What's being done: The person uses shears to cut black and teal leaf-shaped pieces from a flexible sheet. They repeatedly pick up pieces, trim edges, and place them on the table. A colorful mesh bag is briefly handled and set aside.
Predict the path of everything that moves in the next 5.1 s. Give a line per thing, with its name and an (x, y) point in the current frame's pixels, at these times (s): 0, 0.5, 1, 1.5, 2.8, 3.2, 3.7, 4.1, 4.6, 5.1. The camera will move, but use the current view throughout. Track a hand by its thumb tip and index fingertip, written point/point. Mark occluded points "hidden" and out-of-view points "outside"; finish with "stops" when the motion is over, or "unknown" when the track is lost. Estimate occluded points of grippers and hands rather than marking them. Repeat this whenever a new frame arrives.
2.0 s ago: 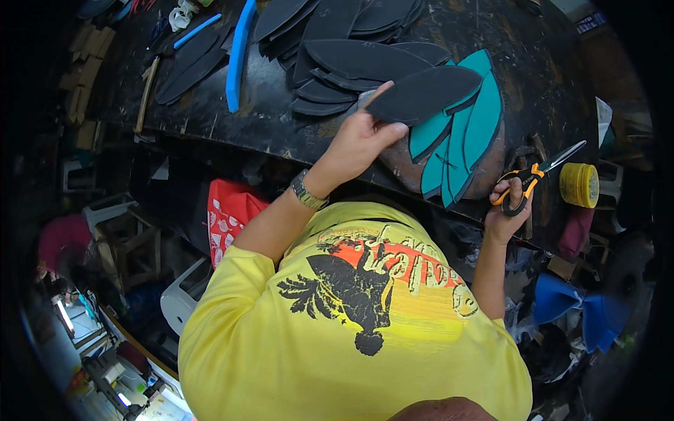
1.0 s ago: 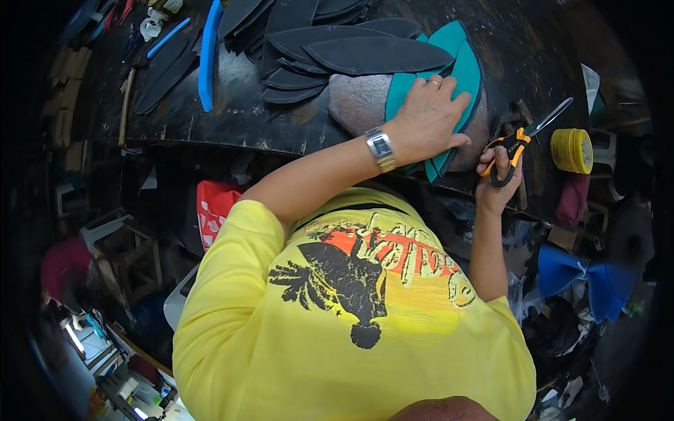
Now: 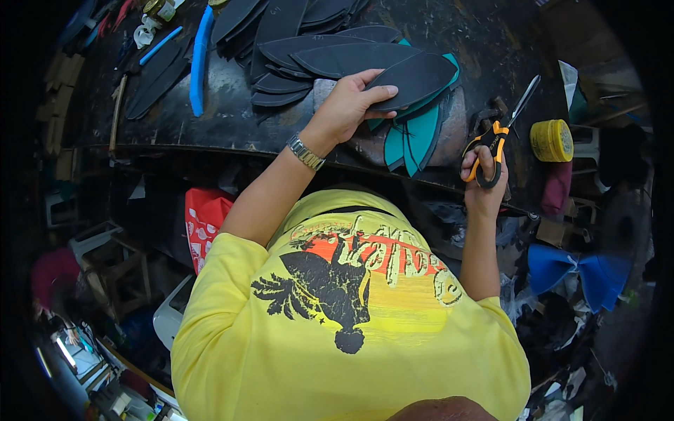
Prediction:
orange and black shears: (500, 131) (502, 122) (562, 181) (480, 127) (421, 186) (421, 179) (423, 175) (496, 87) (480, 70) (481, 63)
black leaf-shaped piece: (353, 59) (353, 59) (353, 59) (353, 59) (353, 59) (353, 59) (353, 59) (353, 59) (353, 59) (369, 65)
black leaf-shaped piece with teal back: (411, 82) (446, 129) (528, 196) (420, 184) (400, 97) (396, 95) (399, 91) (348, 99) (335, 154) (362, 153)
teal leaf-shaped piece: (434, 93) (428, 90) (430, 79) (410, 86) stops
left hand: (394, 88)/(398, 74) (434, 122)/(438, 117) (419, 80)/(429, 96) (378, 146)/(381, 141) (352, 105)/(361, 92) (350, 100)/(360, 91) (347, 98)/(358, 91) (306, 114)/(306, 111) (293, 165)/(293, 162) (327, 160)/(328, 156)
right hand: (481, 146)/(480, 141) (466, 141)/(473, 130) (514, 226)/(517, 177) (462, 169)/(475, 145) (419, 221)/(427, 205) (418, 211)/(428, 197) (418, 205)/(434, 193) (490, 118)/(506, 121) (456, 56)/(459, 33) (418, 52)/(407, 41)

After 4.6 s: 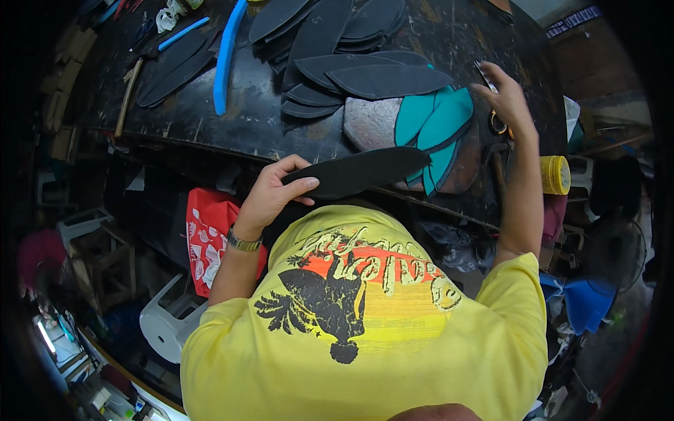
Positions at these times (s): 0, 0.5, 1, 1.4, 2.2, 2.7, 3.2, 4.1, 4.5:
black leaf-shaped piece: (390, 80) (402, 91) (387, 103) (401, 103) stops
black leaf-shaped piece with teal back: (358, 173) (384, 175) (405, 163) (408, 159) (420, 155) (417, 160) stops
black leaf-shaped piece: (339, 64) (339, 64) (339, 64) (374, 40) (465, 73) (407, 63) (360, 70) (357, 71) hidden
stack of black and teal leaf-shaped pieces: (316, 97) (316, 97) (316, 97) (316, 97) (316, 97) (316, 97) (316, 97) (335, 82) (350, 68)
left hand: (316, 179)/(316, 176) (351, 178)/(351, 174) (372, 155)/(373, 144) (373, 151)/(372, 143) (394, 150)/(392, 140) (397, 156)/(392, 148) (393, 161)/(388, 151) stops
right hand: (476, 89)/(481, 67) (442, 82)/(434, 70) (399, 65)/(399, 54) (423, 46)/(423, 36) (478, 114)/(483, 105) (452, 102)/(462, 91) (400, 70)/(397, 42) (391, 74)/(383, 53) (416, 59)/(410, 42)

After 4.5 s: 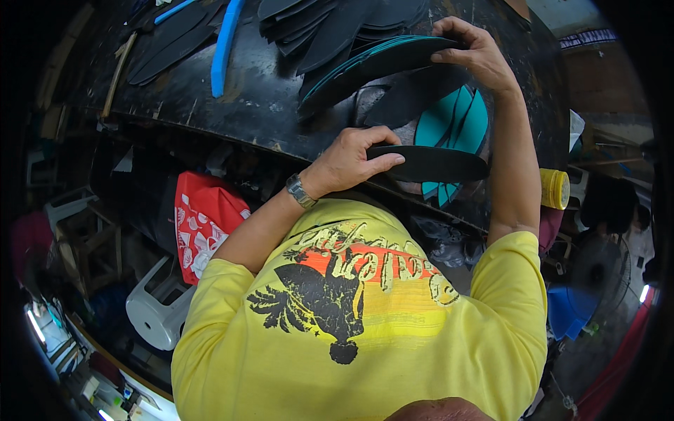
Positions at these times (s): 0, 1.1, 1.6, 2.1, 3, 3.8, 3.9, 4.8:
black leaf-shaped piece with teal back: (429, 164) (427, 161) (416, 143) (383, 102) (391, 102) stops
stack of black and teal leaf-shaped pieces: (379, 63) (470, 73) (537, 170) (522, 178) (526, 190) (521, 179) (521, 179) (524, 197)
left hand: (399, 163)/(397, 149) (398, 154)/(394, 144) (372, 135)/(371, 127) (337, 108)/(337, 91) stops
right hand: (437, 57)/(432, 38) (516, 102)/(521, 84) (535, 188)/(542, 180) (521, 201)/(526, 195) (538, 214)/(540, 211) (511, 205)/(531, 199) (508, 204)/(533, 196) (537, 216)/(548, 212)

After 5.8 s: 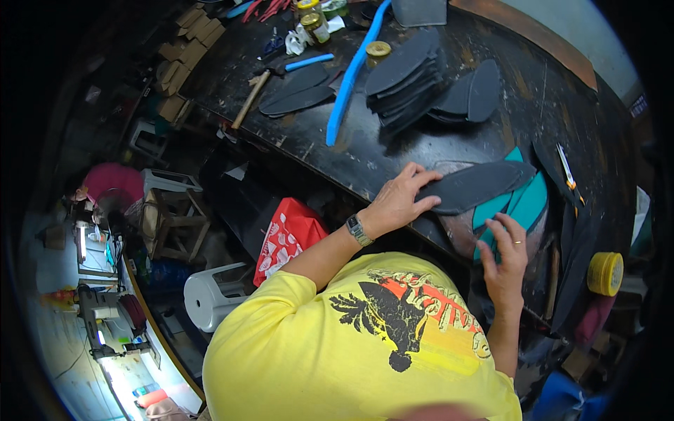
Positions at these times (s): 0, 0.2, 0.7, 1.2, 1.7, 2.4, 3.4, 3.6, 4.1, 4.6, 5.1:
stack of black and teal leaf-shaped pieces: (574, 263) (574, 263) (574, 263) (574, 263) (583, 259) hidden hidden (599, 246) (582, 248) stops
left hand: (435, 198)/(437, 177) (392, 170)/(394, 150) (291, 78)/(292, 73) (378, 147)/(382, 137) (419, 193)/(427, 188) (421, 191)/(427, 185) (428, 197)/(434, 192) (407, 175)/(412, 169) (346, 37)/(332, 32) (334, 18)/(332, 23) (328, 32)/(328, 35)
right hand: (488, 245)/(495, 225) (476, 231)/(480, 211) (490, 231)/(497, 223) (565, 281)/(587, 277) (565, 284)/(584, 283) unknown

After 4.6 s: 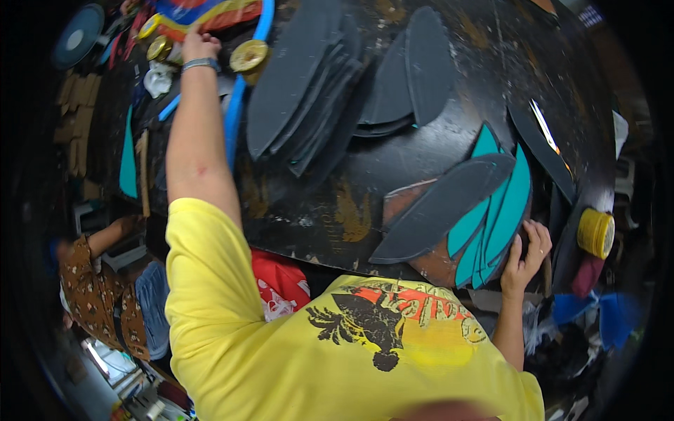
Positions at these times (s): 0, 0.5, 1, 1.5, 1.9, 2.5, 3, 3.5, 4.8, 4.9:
colorful striped mesh bag: (209, 13) (209, 13) (209, 13) (209, 13) (209, 13) (211, 1) (200, 5) (159, 23) (349, 339) (359, 415)
left hand: (197, 20)/(198, 26) (199, 37)/(201, 41) (178, 45)/(185, 36) (396, 228)/(400, 215) (251, 110)/(228, 86) (196, 29)/(200, 33) (156, 4)/(163, 7) (131, 19)/(111, 20) (212, 353)/(253, 318) (291, 390)/(315, 353)
right hand: (519, 238)/(527, 224) (512, 229)/(521, 216) (508, 222)/(517, 212) (546, 234)/(548, 228) (526, 238)/(529, 232) (517, 246)/(524, 238) (516, 245)/(524, 235) (515, 242)/(525, 233) (476, 267)/(476, 251) (424, 276)/(423, 236)

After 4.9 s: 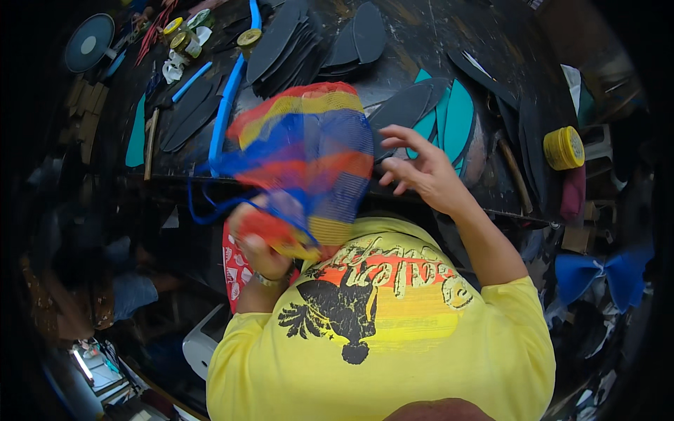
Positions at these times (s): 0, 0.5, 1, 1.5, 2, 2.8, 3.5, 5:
colorful striped mesh bag: (303, 163) (329, 148) (346, 145) (365, 148) (356, 145) (341, 146) (343, 150) (378, 115)
left hand: (248, 243)/(281, 216) (410, 282)/(376, 245) (401, 251)/(388, 232) (341, 175)/(334, 170) (364, 182)/(361, 172) (326, 182)/(326, 174) (298, 161)/(285, 144) (370, 189)/(361, 157)
right hand: (387, 167)/(380, 138) (365, 165)/(355, 139) (411, 158)/(403, 145) (444, 138)/(453, 121) (417, 195)/(400, 149) (501, 134)/(502, 100) (399, 144)/(401, 131) (419, 193)/(411, 187)

